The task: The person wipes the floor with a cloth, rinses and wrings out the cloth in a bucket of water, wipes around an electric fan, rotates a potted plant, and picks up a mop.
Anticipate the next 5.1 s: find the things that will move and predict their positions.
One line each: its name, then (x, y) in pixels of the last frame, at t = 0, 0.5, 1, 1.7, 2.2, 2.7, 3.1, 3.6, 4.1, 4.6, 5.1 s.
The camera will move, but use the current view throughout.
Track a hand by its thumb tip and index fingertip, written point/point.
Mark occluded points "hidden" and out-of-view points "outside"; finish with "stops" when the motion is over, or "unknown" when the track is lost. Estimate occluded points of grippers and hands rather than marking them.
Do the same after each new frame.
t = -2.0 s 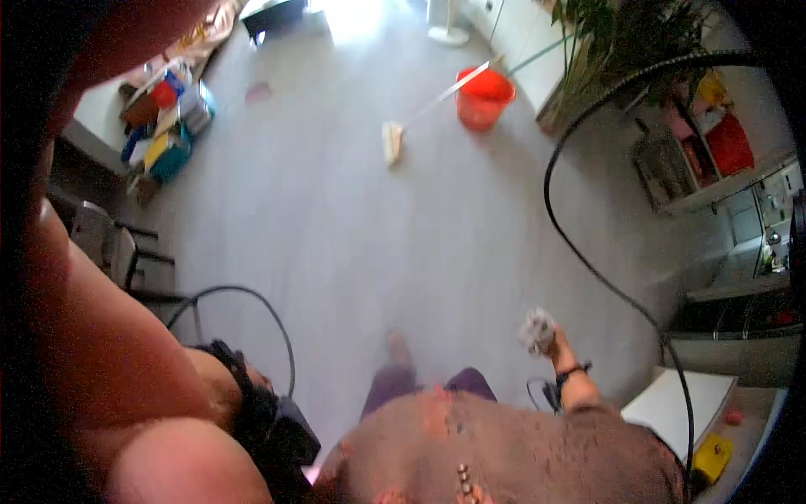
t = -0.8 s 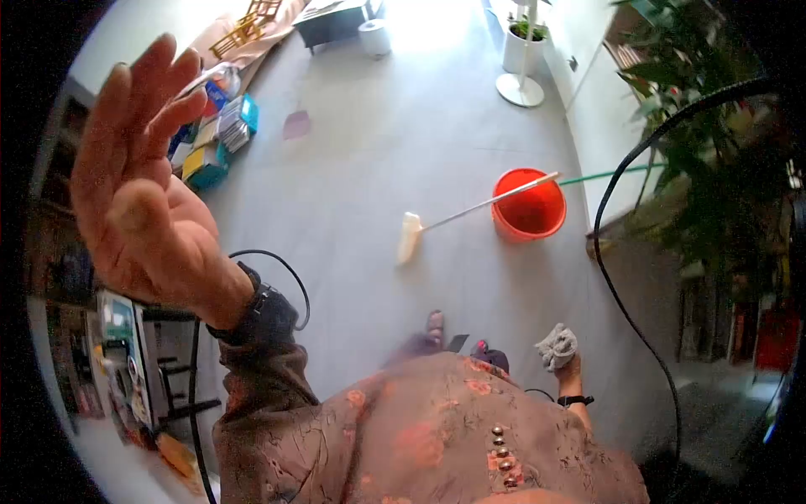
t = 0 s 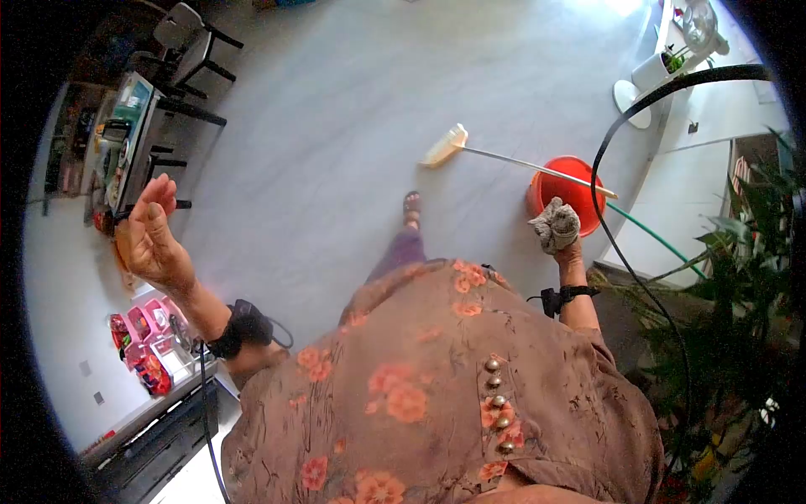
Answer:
grey cleaning cloth: (555, 226) (542, 158) (544, 93) outside outside outside outside outside outside outside outside
left hand: (148, 198)/(156, 176) (206, 41)/(213, 39) outside outside outside outside outside outside outside stops
right hand: (562, 217)/(554, 203) (542, 145)/(536, 142) (557, 87)/(548, 83) outside outside outside outside outside outside outside outside

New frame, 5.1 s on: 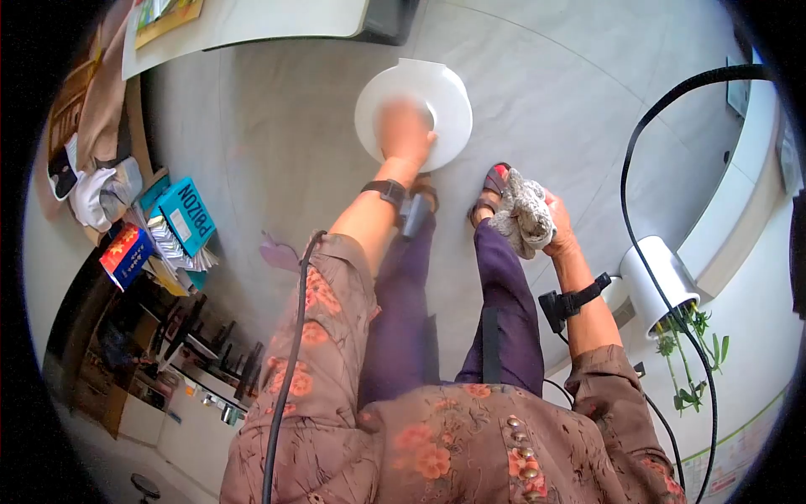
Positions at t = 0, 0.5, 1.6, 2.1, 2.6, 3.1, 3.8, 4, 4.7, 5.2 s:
grey cleaning cloth: (525, 214) (513, 205) (416, 157) (470, 220) (512, 217) (484, 242) (502, 224) (500, 232) (578, 321) (573, 390)
white trash can: (413, 116) (411, 126) (432, 99) (411, 122) (410, 136) (410, 136) (410, 136) (410, 136) hidden hidden
left hand: (436, 137)/(410, 107) (431, 125)/(406, 92) (439, 72)/(416, 56) (430, 127)/(407, 97) (405, 213)/(384, 192) (418, 289)/(412, 274) (482, 269)/(479, 261) (505, 274)/(507, 265) (580, 369)/(582, 357) (576, 424)/(574, 419)
right hand: (523, 200)/(517, 190) (506, 189)/(501, 178) (432, 129)/(437, 126) (488, 186)/(488, 187) (516, 190)/(498, 184) (480, 246)/(444, 212) (527, 220)/(499, 208) (480, 181)/(490, 198) (576, 280)/(567, 269) (567, 355)/(552, 347)

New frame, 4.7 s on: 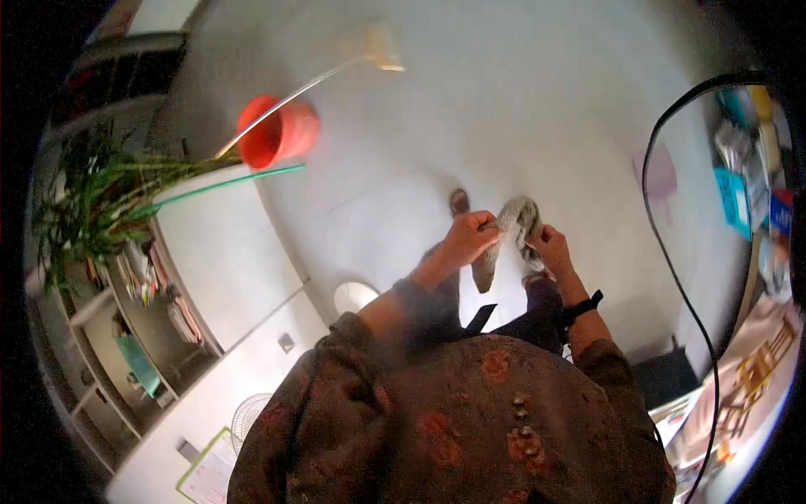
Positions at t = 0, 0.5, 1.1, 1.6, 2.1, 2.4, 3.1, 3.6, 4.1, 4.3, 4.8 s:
grey cleaning cloth: (513, 229) (358, 169) (246, 145) (263, 129) (283, 130) (297, 131) (292, 128) (281, 130) (273, 130) stops
left hand: (500, 230)/(495, 229) (319, 174)/(323, 170) (241, 147)/(244, 147) (267, 147)/(260, 149) (284, 140)/(285, 138) (297, 136)/(299, 137) (291, 134)/(299, 132) (270, 130)/(278, 126) (267, 135)/(273, 130) (259, 140)/(265, 130) (281, 131)/(278, 132)
right hand: (529, 237)/(533, 230) (423, 179)/(431, 159) (332, 114)/(341, 111) (275, 117)/(282, 117) (282, 113)/(283, 111) (286, 121)/(287, 121) (278, 118)/(281, 117) (282, 132)/(284, 133) (263, 129)/(266, 129) (264, 138)/(266, 136) (263, 140)/(259, 138)

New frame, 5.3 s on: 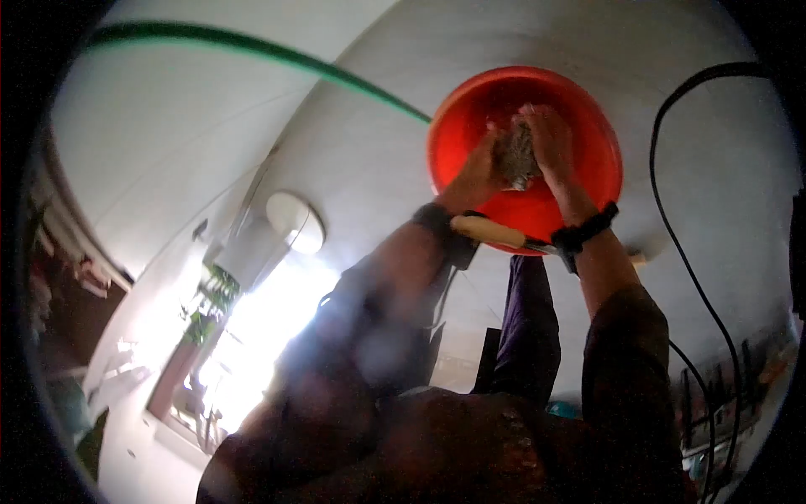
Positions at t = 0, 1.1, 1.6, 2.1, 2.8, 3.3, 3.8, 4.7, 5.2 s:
grey cleaning cloth: (516, 154) (460, 161) (418, 266) (375, 328) (310, 372) (298, 384) (292, 380) (340, 431) (235, 338)
left hand: (484, 117)/(518, 126) (470, 163)/(471, 149) (400, 264)/(405, 251) (353, 327)/(357, 313) (314, 381)/(316, 378) (305, 401)/(294, 396) (326, 410)/(323, 406) (331, 453)/(333, 444) (328, 420)/(331, 416)
right hand: (512, 129)/(518, 105) (529, 140)/(538, 120) (429, 292)/(437, 262) (378, 321)/(382, 314) (319, 377)/(323, 370) (299, 375)/(300, 372) (286, 385)/(292, 376) (352, 458)/(354, 451) (230, 334)/(231, 325)

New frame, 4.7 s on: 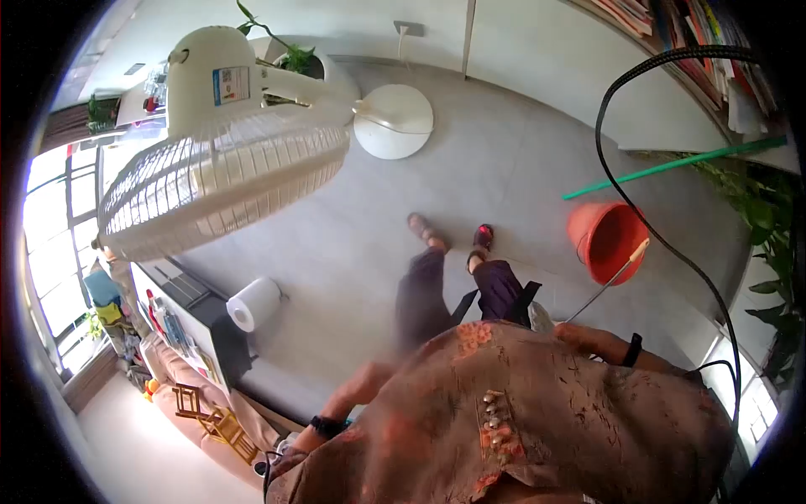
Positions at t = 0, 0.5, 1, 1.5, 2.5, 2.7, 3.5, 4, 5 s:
grey cleaning cloth: (542, 319) (506, 149) (444, 72) (425, 75) (400, 88) (422, 110) (403, 95) (429, 88) (416, 78)
left hand: (397, 379)/(405, 366) (400, 326)/(408, 322) (439, 202)/(437, 202) (430, 144)/(428, 138) (394, 130)/(388, 132) (389, 133)/(383, 132) (389, 160)/(387, 163) (372, 139)/(369, 137) (322, 112)/(314, 105)
right hand: (552, 351)/(541, 348) (496, 138)/(491, 134) (465, 77)/(465, 66) (433, 81)/(425, 75) (390, 90)/(391, 89) (420, 121)/(422, 121) (382, 114)/(379, 117) (436, 88)/(438, 88) (422, 83)/(421, 80)

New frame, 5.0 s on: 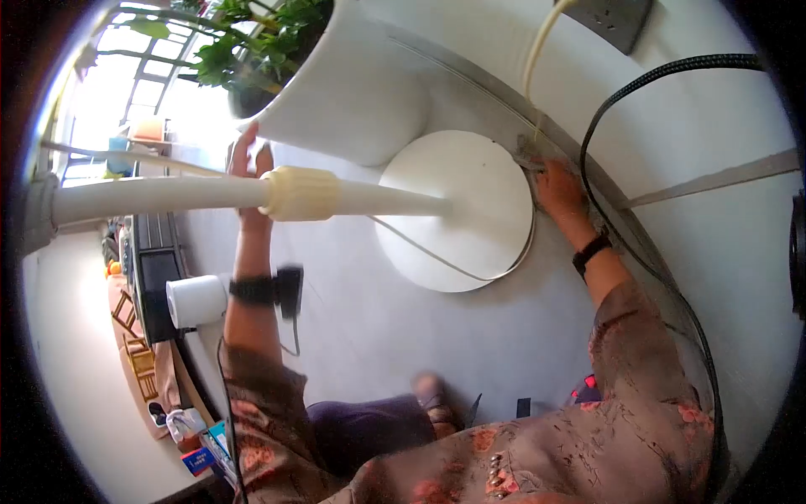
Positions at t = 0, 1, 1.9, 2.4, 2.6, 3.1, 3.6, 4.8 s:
grey cleaning cloth: (535, 157) (545, 169) (561, 239) (550, 270) (567, 284) (567, 284) (567, 284) (540, 134)
left hand: (266, 144)/(253, 123) (284, 110)/(269, 104) (293, 199)/(284, 174) (473, 337)/(496, 306) (552, 256)/(567, 227) (517, 263)/(516, 246) (510, 239)/(508, 230) (488, 258)/(482, 221)
right hand: (541, 173)/(542, 166) (552, 183)/(552, 172) (573, 248)/(577, 243) (533, 243)/(536, 239) (564, 232)/(569, 226) (559, 175)/(560, 167) (551, 169)/(553, 168) (540, 144)/(542, 140)

